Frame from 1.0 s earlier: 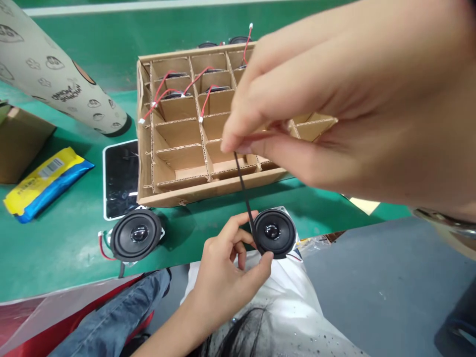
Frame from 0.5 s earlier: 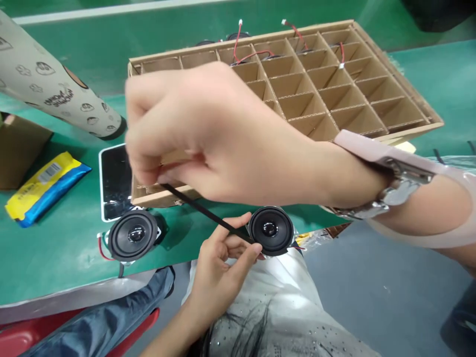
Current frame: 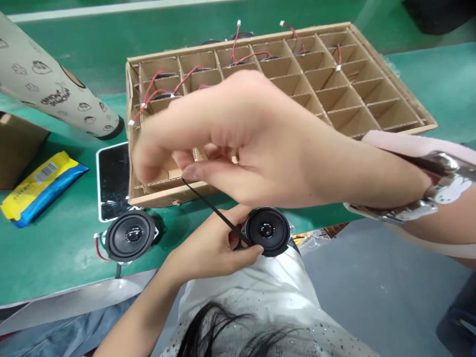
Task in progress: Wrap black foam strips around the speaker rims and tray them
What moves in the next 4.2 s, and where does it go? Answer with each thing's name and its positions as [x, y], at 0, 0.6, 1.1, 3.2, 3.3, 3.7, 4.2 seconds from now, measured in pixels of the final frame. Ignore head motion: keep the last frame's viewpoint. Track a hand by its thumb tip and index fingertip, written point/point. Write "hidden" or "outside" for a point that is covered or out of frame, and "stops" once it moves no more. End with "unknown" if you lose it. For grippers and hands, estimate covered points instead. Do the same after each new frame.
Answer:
round black speaker: [267, 231] [267, 238] [265, 233] [237, 244] [245, 238] [256, 240] [254, 240]
black foam strip: [216, 211] [223, 229] [218, 233] hidden hidden [235, 226] [236, 231]
left hand: [257, 247]/[265, 221] [259, 258]/[254, 217] [261, 260]/[249, 218] unknown
right hand: [204, 159]/[156, 177] [213, 178]/[158, 197] [200, 204]/[160, 222] [197, 253]/[220, 235] [216, 238]/[230, 226] [238, 216]/[232, 215] [247, 216]/[224, 228]

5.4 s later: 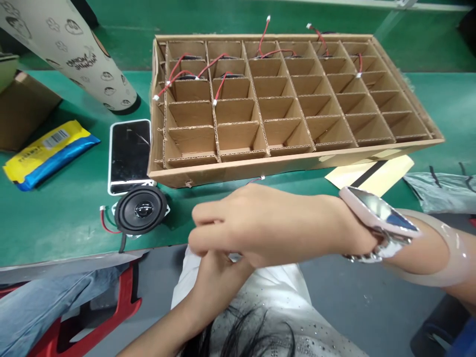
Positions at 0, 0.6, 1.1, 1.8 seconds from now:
right hand: [226, 240]/[217, 251] [240, 202]/[231, 205] [248, 213]/[239, 211] [256, 213]/[247, 221]

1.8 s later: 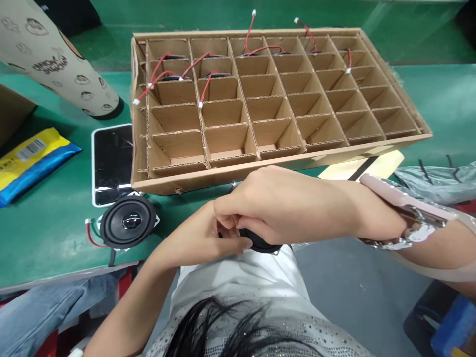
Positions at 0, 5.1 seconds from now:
left hand: [251, 241]/[244, 245] [108, 92]/[122, 95]
right hand: [249, 219]/[240, 229] [177, 80]/[191, 83]

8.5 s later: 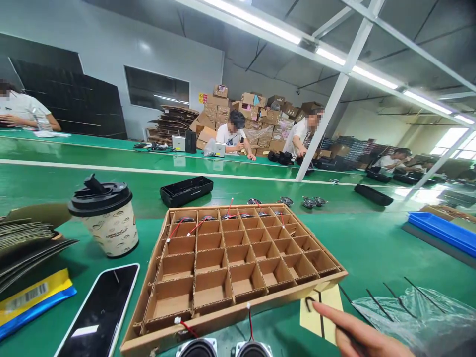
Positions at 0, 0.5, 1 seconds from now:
round black speaker: [197, 350] outside outside

